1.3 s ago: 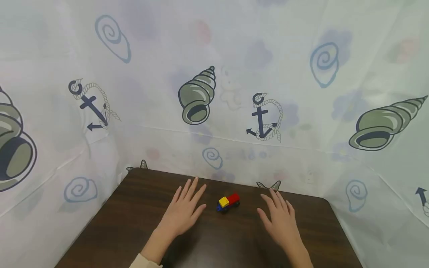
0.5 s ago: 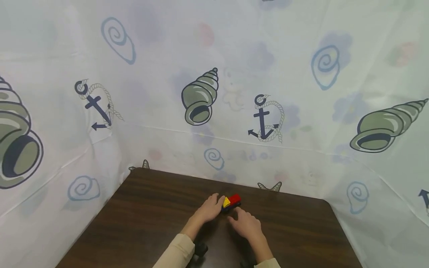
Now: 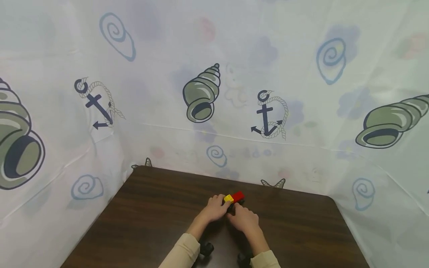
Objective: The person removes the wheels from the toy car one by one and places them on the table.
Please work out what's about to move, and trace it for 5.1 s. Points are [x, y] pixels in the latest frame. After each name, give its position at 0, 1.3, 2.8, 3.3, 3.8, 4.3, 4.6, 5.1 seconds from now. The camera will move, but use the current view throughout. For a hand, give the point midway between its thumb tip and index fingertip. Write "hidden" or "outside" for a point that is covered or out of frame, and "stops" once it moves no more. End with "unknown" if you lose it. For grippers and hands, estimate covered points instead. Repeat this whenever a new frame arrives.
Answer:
blue, red and yellow toy car: [233, 199] [229, 195] [220, 185] [221, 186] [224, 191] [223, 195] [220, 198] [219, 199]
small black toy wheel: [241, 202] hidden hidden hidden [226, 213] [224, 213] stops
left hand: [222, 199] [220, 191] [217, 184] [218, 184] [220, 186] [218, 186] [212, 184] [212, 186]
right hand: [224, 212] [224, 199] [221, 187] [222, 190] [225, 191] [223, 192] [219, 188] [231, 193]

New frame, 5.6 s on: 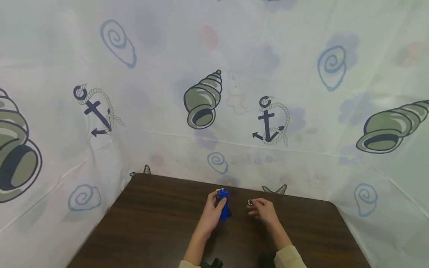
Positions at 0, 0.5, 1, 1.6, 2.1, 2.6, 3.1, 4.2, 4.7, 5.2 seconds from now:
blue, red and yellow toy car: [223, 204] [232, 207] [233, 210] [229, 206] [230, 206] [227, 204] [222, 203] [219, 200] [220, 202] [221, 206]
small black toy wheel: [229, 214] [238, 218] [240, 222] [236, 218] [237, 217] hidden hidden hidden hidden hidden
left hand: [217, 194] [226, 201] [227, 202] [223, 196] [223, 194] [219, 192] [215, 191] stops
right hand: [246, 200] [247, 203] [248, 203] [238, 202] [232, 204] [229, 208] [221, 213] [220, 211] stops

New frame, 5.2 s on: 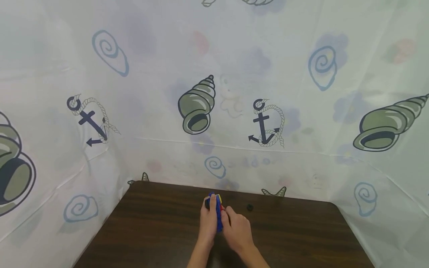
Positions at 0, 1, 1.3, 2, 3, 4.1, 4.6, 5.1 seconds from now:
blue, red and yellow toy car: [219, 211] [208, 206] [202, 205] [209, 201] [226, 206] [241, 219] [237, 221] [231, 216]
small black toy wheel: hidden [245, 211] [252, 208] [264, 205] [259, 205] hidden hidden hidden
small black toy wheel: [208, 203] [193, 200] hidden hidden hidden hidden hidden hidden
left hand: [209, 195] [193, 192] [191, 194] [198, 191] [220, 196] [236, 211] [240, 218] [227, 204]
right hand: [218, 214] [235, 208] [244, 205] [257, 204] [253, 205] [251, 196] [239, 214] [239, 213]

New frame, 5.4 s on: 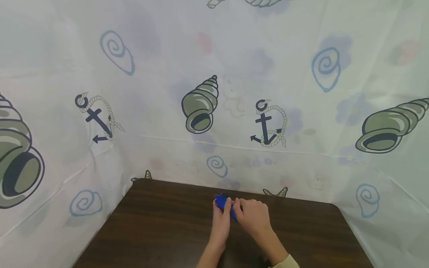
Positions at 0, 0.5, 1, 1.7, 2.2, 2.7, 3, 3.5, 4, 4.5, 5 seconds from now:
blue, red and yellow toy car: [225, 205] [215, 199] [217, 198] [217, 202] [214, 203] [218, 200] [222, 199] [222, 198] [223, 199] [222, 199] [225, 201]
small black toy wheel: hidden hidden hidden hidden [232, 208] [252, 206] [260, 206] [267, 208] stops
small black toy wheel: hidden hidden [220, 191] [215, 189] [210, 188] [219, 190] [228, 196] [228, 197] [229, 196] [228, 196] [232, 197]
left hand: [222, 196] [216, 198] [217, 200] [212, 199] [208, 196] [217, 196] [221, 200] [222, 200] [223, 200] [221, 200] [224, 203]
right hand: [233, 206] [223, 207] [223, 208] [218, 204] [226, 202] [248, 202] [258, 202] [264, 206] [266, 205] [265, 204] [270, 200]

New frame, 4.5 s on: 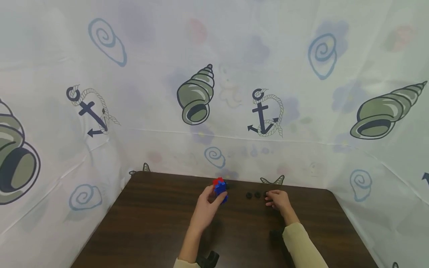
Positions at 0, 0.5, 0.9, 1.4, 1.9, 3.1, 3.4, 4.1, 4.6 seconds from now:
blue, red and yellow toy car: [221, 189] [224, 191] [224, 193] [236, 205] [236, 206] [229, 195] [231, 198] [227, 201] [222, 198]
small black toy wheel: [227, 186] [230, 188] [230, 188] [242, 196] hidden hidden hidden hidden [246, 194]
left hand: [219, 190] [222, 193] [223, 195] [234, 201] [234, 199] [226, 195] [226, 195] [222, 191] [215, 187]
right hand: [262, 193] [267, 189] [257, 183] [239, 188] [230, 193] [229, 190] [231, 190] [230, 191] [239, 191]

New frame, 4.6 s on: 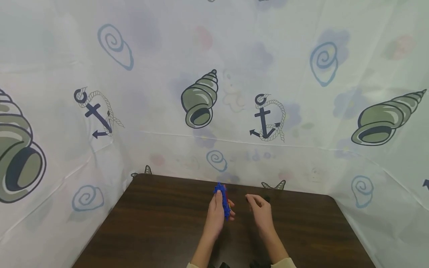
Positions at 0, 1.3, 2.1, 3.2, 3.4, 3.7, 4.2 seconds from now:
blue, red and yellow toy car: [224, 201] [235, 209] [230, 209] [231, 208] [232, 206] [231, 204] [224, 209]
small black toy wheel: [248, 198] [283, 200] [276, 199] hidden hidden hidden [278, 200]
left hand: [217, 190] [231, 205] [226, 206] [225, 202] [224, 202] [225, 202] [218, 208]
right hand: [241, 195] [279, 200] [272, 199] [266, 196] [257, 192] [244, 185] [226, 199]

